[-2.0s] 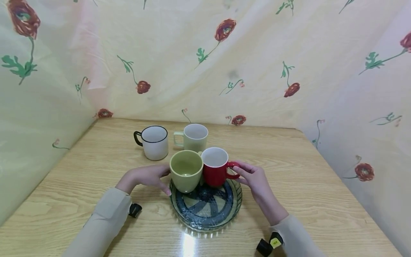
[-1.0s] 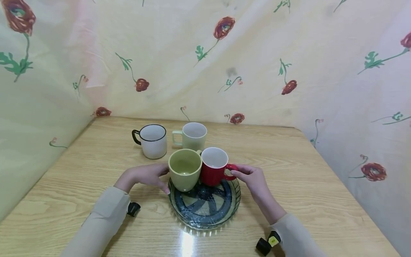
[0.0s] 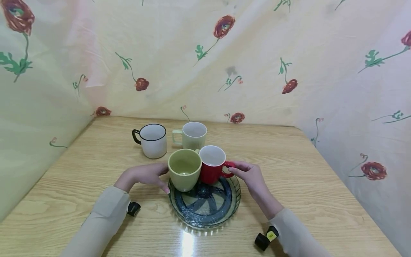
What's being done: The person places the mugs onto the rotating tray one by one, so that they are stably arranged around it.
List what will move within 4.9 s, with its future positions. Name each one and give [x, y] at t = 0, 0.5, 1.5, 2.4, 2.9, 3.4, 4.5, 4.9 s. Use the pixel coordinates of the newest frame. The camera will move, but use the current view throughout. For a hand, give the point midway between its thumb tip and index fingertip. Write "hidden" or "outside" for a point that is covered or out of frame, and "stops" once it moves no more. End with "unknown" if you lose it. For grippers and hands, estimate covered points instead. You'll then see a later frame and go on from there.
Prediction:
red mug: [212, 165] [213, 165] [213, 165] [213, 165] [213, 165] [213, 165] [221, 169] [224, 173]
olive green mug: [185, 169] [185, 169] [185, 169] [185, 169] [185, 169] [185, 169] [192, 163] [195, 161]
right hand: [236, 166] [239, 170] [243, 179] [237, 173] [237, 174] [238, 176] [241, 184] [242, 189]

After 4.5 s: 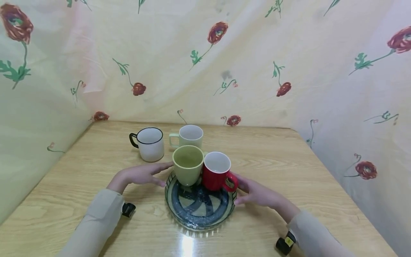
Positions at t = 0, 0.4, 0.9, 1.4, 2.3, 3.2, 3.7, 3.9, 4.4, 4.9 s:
left hand: [177, 173] [174, 168] [162, 154] [143, 154] [133, 132] [137, 130] [139, 135] [139, 135] [138, 140] [138, 143]
right hand: [236, 186] [237, 191] [237, 193] [237, 192] [237, 193] [237, 196] unknown

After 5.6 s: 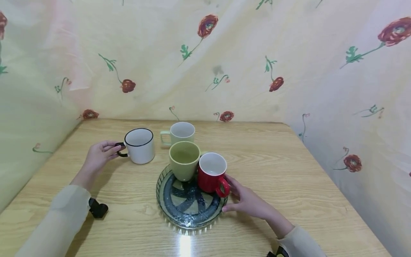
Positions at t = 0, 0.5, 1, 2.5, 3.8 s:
white mug with black rim and handle: [139, 146] [141, 149] [142, 150] [153, 166] [161, 161]
olive green mug: [184, 161] [184, 161] [184, 161] [184, 161] [193, 159]
left hand: [127, 145] [128, 146] [128, 147] [135, 160] [144, 156]

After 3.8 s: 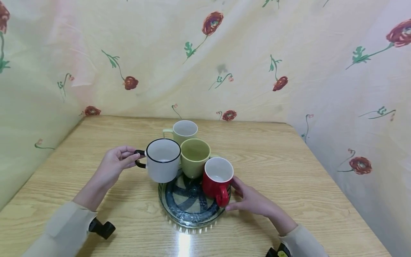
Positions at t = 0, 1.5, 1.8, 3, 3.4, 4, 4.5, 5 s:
red mug: [218, 178] [218, 187] [218, 188] [213, 196] [213, 195] [213, 195] [208, 198] [207, 198]
white mug with black rim and handle: [163, 160] [172, 155] [173, 155] [184, 154] [183, 157] [183, 161] [187, 162] [187, 163]
olive green mug: [195, 158] [203, 159] [205, 159] [214, 162] [214, 162] [214, 162] [217, 166] [218, 167]
left hand: [146, 154] [157, 151] [157, 152] [169, 152] [168, 156] [168, 158] [171, 160] [172, 161]

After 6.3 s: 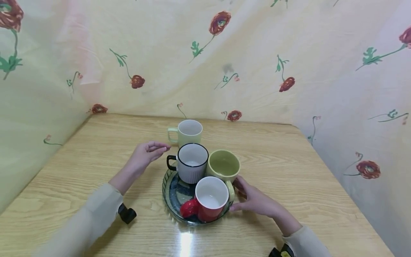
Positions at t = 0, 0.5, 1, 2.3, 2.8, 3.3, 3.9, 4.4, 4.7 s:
pale mint green mug: [189, 133] [189, 133] [189, 133] [189, 133] [187, 133] [178, 136] [168, 138] [158, 140] [153, 141]
left hand: [173, 147] [172, 135] [174, 131] [178, 133] [176, 131] [167, 134] [155, 136] [144, 139] [137, 141]

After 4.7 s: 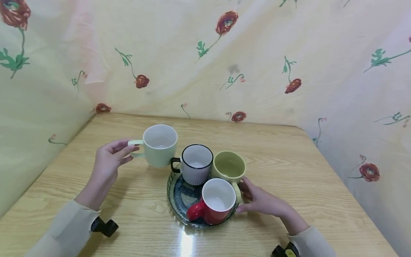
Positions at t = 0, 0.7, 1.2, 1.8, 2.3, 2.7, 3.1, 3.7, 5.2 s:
red mug: [218, 201] [218, 201] [218, 201] [218, 201] [218, 201] [213, 202] [209, 202] [201, 201] [187, 193]
white mug with black rim and handle: [196, 164] [196, 164] [196, 164] [196, 164] [196, 164] [201, 163] [204, 162] [210, 161] [221, 166]
pale mint green mug: [160, 146] [154, 153] [154, 160] [158, 167] [166, 171] [171, 168] [175, 165] [180, 163] [191, 157]
olive green mug: [229, 169] [229, 169] [229, 169] [229, 169] [229, 169] [230, 173] [231, 177] [230, 184] [222, 197]
left hand: [141, 143] [135, 151] [133, 158] [137, 163] [146, 165] [150, 163] [156, 160] [161, 157] [174, 158]

